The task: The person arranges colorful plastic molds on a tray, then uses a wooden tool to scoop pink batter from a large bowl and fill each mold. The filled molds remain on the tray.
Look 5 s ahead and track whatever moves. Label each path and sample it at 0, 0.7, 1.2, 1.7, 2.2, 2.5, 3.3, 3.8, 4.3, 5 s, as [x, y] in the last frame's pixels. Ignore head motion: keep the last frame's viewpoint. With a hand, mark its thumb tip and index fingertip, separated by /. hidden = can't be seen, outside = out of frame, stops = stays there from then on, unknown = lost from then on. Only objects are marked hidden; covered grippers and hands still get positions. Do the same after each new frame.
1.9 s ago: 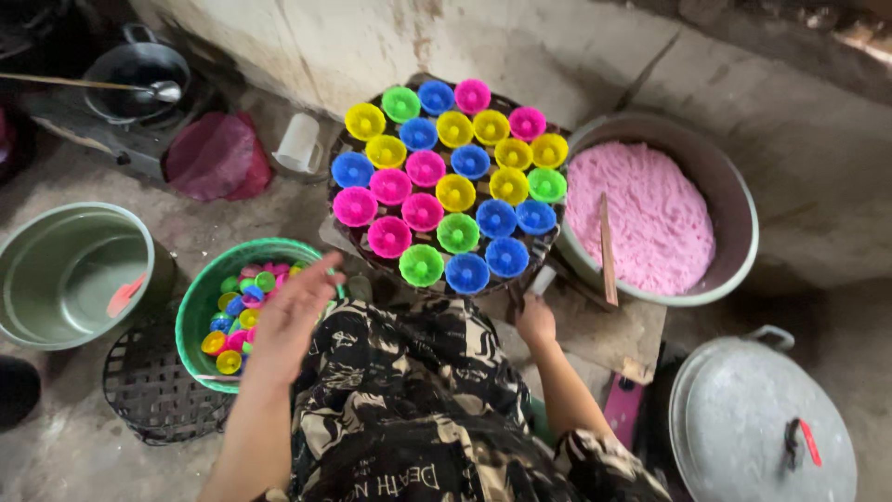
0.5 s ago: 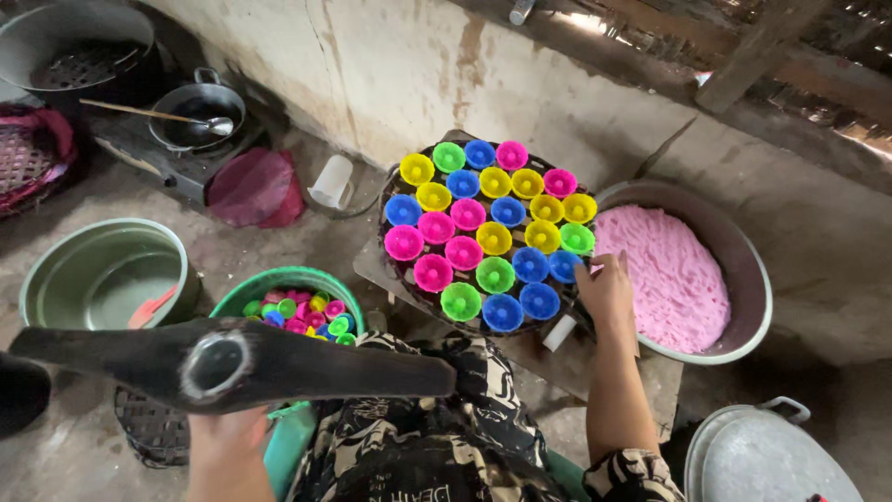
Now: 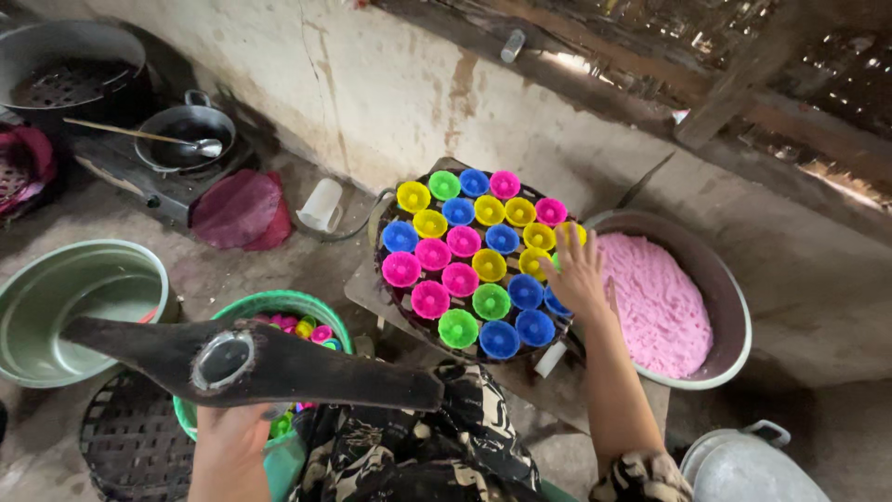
dough press cylinder with dark wooden handles: [224, 360] [233, 367] [221, 382] [149, 411] [188, 408] [161, 421] [200, 416] [266, 387] [295, 350] [472, 289]
white plunger with wooden handle: [559, 353] [559, 353] [559, 353] [559, 353] [559, 353] [559, 353] [558, 365] [503, 394] [500, 406] [500, 406]
large gray bowl of pink batter: [658, 300] [658, 300] [658, 300] [658, 300] [658, 300] [658, 300] [658, 300] [658, 300] [655, 298] [641, 343]
left hand: [268, 395]/[242, 337] [279, 399]/[252, 340] [253, 419]/[231, 361] [210, 415]/[227, 391] [197, 399]/[263, 408] [182, 412]/[240, 422] [249, 430]/[277, 453] [306, 410]/[309, 413] [322, 382]/[324, 347] [473, 326]/[482, 282]
right hand: [543, 259]/[562, 228] [510, 249]/[526, 213] [475, 246]/[485, 210] [668, 337]/[666, 343] [568, 372]/[583, 356] [563, 372]/[583, 349] [552, 393]/[559, 387] [481, 424]/[512, 390] [625, 337]/[612, 334] [600, 437]/[595, 435]

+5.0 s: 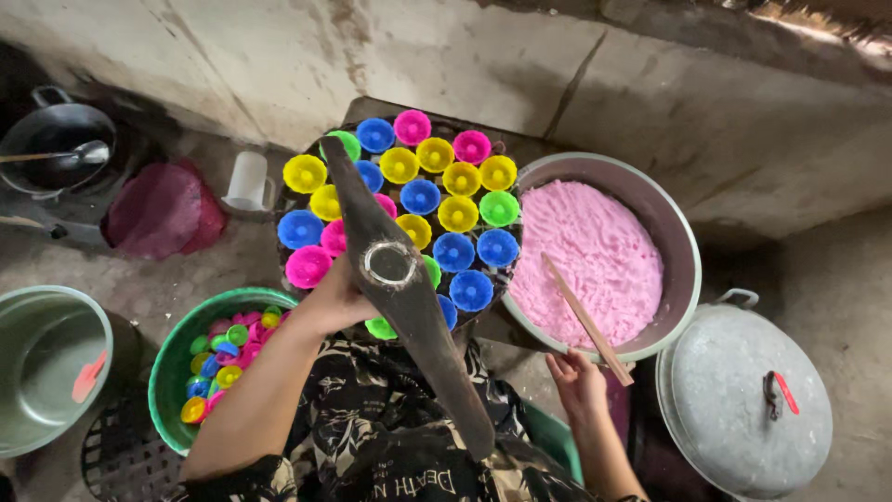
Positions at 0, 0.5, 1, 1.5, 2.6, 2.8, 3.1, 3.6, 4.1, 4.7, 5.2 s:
dough press cylinder with dark wooden handles: [389, 264] [479, 254] [480, 266] [492, 265] [501, 262] [519, 254] [538, 246] [500, 259] [502, 263] [550, 250] [562, 241]
long wooden spatula: [587, 321] [577, 296] [580, 266] [603, 300] [628, 325] [653, 315] [651, 283] [634, 293] [613, 333] [676, 261] [710, 212]
left hand: [399, 305]/[400, 252] [467, 279]/[478, 238] [469, 290]/[479, 258] [476, 293]/[486, 257] [487, 290]/[496, 258] [509, 275]/[517, 246] [524, 268]/[539, 226] [488, 285]/[503, 243] [491, 289]/[506, 254] [539, 272]/[553, 240] [556, 262]/[559, 231]
right hand: [576, 351]/[571, 349] [584, 301]/[579, 296] [558, 278]/[553, 280] [568, 298]/[568, 300] [590, 322]/[590, 316] [626, 319]/[626, 310] [627, 292]/[629, 277] [625, 295]/[618, 294] [567, 325]/[564, 316] [673, 278]/[658, 266] [648, 241]/[654, 224]

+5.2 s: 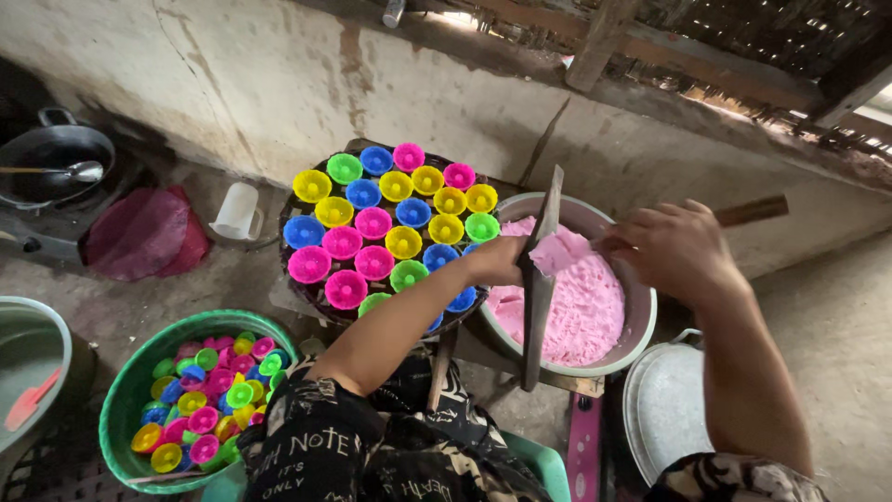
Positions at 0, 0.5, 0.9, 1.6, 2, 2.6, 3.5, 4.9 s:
dough press cylinder with dark wooden handles: [538, 264] [524, 249] [545, 265] [541, 266] [533, 259] [530, 270] [526, 262] [429, 190]
long wooden spatula: [658, 231] [706, 254] [651, 254] [637, 250] [684, 241] [620, 263] [623, 254] [574, 322]
left hand: [532, 282]/[535, 256] [526, 263]/[526, 247] [531, 285]/[526, 272] [535, 284]/[529, 270] [525, 275]/[517, 260] [525, 295]/[525, 271] [520, 289]/[516, 265] [447, 221]/[443, 192]
right hand: [609, 253]/[614, 241] [654, 245]/[683, 247] [587, 252]/[583, 260] [578, 256]/[580, 259] [646, 232]/[665, 234] [573, 267]/[574, 266] [558, 256]/[563, 258] [565, 319]/[573, 316]

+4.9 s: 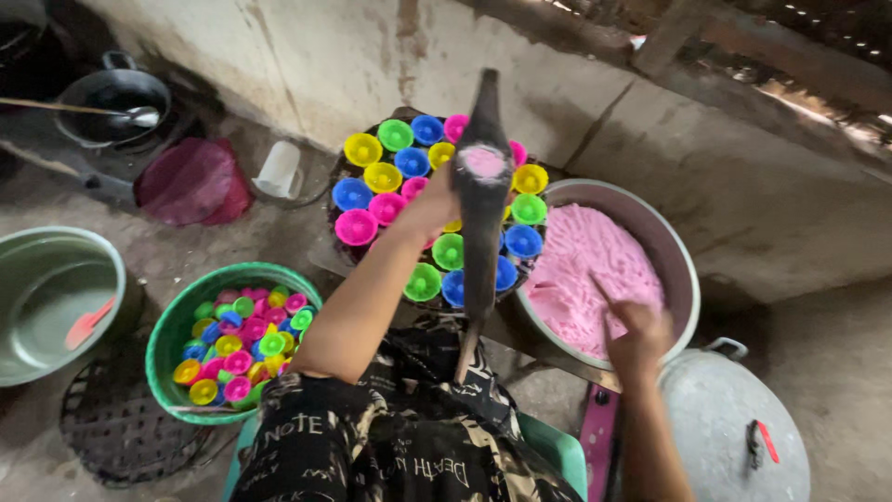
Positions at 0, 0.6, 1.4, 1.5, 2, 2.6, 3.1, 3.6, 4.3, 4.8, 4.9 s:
dough press cylinder with dark wooden handles: [482, 163] [353, 207] [425, 215] [447, 205] [414, 188] [422, 245] [461, 254] [459, 263] [457, 266] [462, 269] [452, 268]
white plunger with wooden handle: [467, 351] [465, 350] [604, 296] [570, 232] [419, 195] [385, 232] [436, 223] [443, 239] [436, 243] [444, 249] [434, 250]
long wooden spatula: [617, 314] [597, 335] stops
left hand: [497, 197]/[496, 167] [365, 197]/[390, 191] [424, 230]/[427, 201] [436, 221]/[435, 194] [403, 206]/[390, 180] [327, 139]/[368, 76] [379, 135]/[398, 97] [319, 155]/[356, 151] [330, 159]/[361, 160] [334, 159]/[369, 167] [325, 161]/[361, 170]
right hand: [602, 310]/[611, 308] [468, 331]/[476, 349] [667, 372]/[683, 265] [601, 307]/[646, 205] [492, 254]/[496, 185] [532, 280]/[453, 281] [573, 250]/[525, 275] [560, 265]/[543, 277] [543, 279]/[535, 283] [550, 287]/[548, 279] [539, 291]/[534, 281]

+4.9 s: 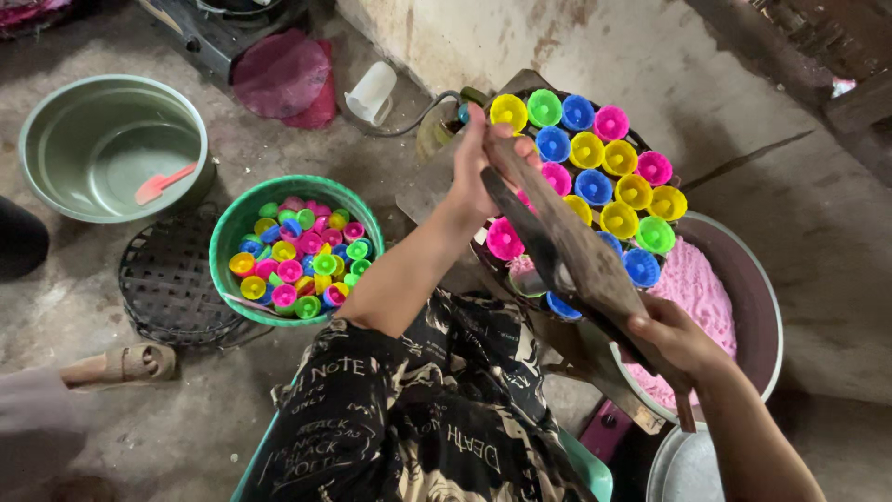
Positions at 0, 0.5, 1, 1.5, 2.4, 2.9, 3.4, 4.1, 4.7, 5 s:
dough press cylinder with dark wooden handles: [553, 265] [581, 220] [546, 219] [557, 220] [527, 198] [621, 165] [642, 283] [658, 203] [640, 270] [627, 275]
white plunger with wooden handle: [590, 261] [626, 226] [579, 213] [582, 212] [544, 190] [649, 160] [735, 326] [750, 297] [675, 340] [665, 344]
long wooden spatula: [683, 397] [683, 397] [683, 397] [683, 397] [683, 397] [683, 397] [683, 397] [680, 388] [679, 383] [680, 372]
left hand: [467, 112]/[504, 135] [506, 38]/[578, 45] [456, 50]/[509, 60] [474, 55]/[521, 69] [444, 11]/[495, 35] [594, 180]/[594, 161] [606, 276]/[614, 259] [697, 241]/[705, 224] [646, 313]/[656, 281] [635, 317]/[646, 284]
right hand: [633, 318]/[622, 303] [683, 283]/[650, 295] [629, 244]/[609, 250] [631, 251]/[616, 262] [584, 233]/[575, 241] [659, 188]/[653, 183] [776, 280]/[836, 244] [677, 319]/[695, 316] [673, 369]/[678, 372] [645, 349]/[674, 338]

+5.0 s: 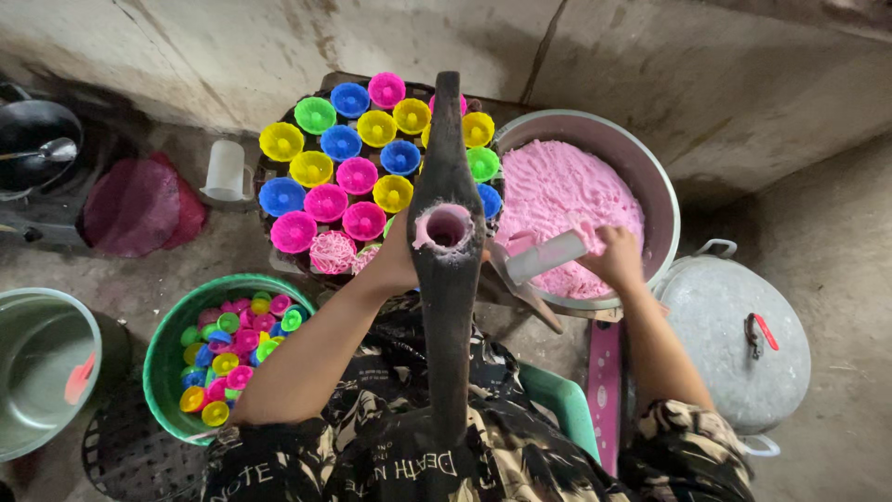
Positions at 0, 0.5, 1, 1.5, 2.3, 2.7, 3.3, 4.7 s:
dough press cylinder with dark wooden handles: [447, 229] [445, 226] [449, 225] [476, 216] [547, 224] [535, 202] [540, 214] [519, 196]
white plunger with wooden handle: [516, 271] [499, 268] [495, 272] [511, 272] [506, 293] [528, 282] [519, 290] [515, 275]
long wooden spatula: [610, 258] [614, 271] [602, 272] [634, 271] [720, 204] [656, 186] [682, 184] [749, 214]
left hand: [476, 262]/[471, 226] [467, 256]/[462, 221] [463, 253]/[454, 206] [483, 241]/[484, 203] [543, 243]/[542, 214] [522, 209]/[519, 185] [537, 225]/[534, 200] [515, 206]/[514, 183]
right hand: [572, 255]/[592, 230] [598, 260]/[602, 260] [564, 258]/[565, 258] [605, 270]/[606, 269] [692, 221]/[678, 194] [608, 204]/[605, 202] [626, 194]/[623, 201] [716, 224]/[744, 208]

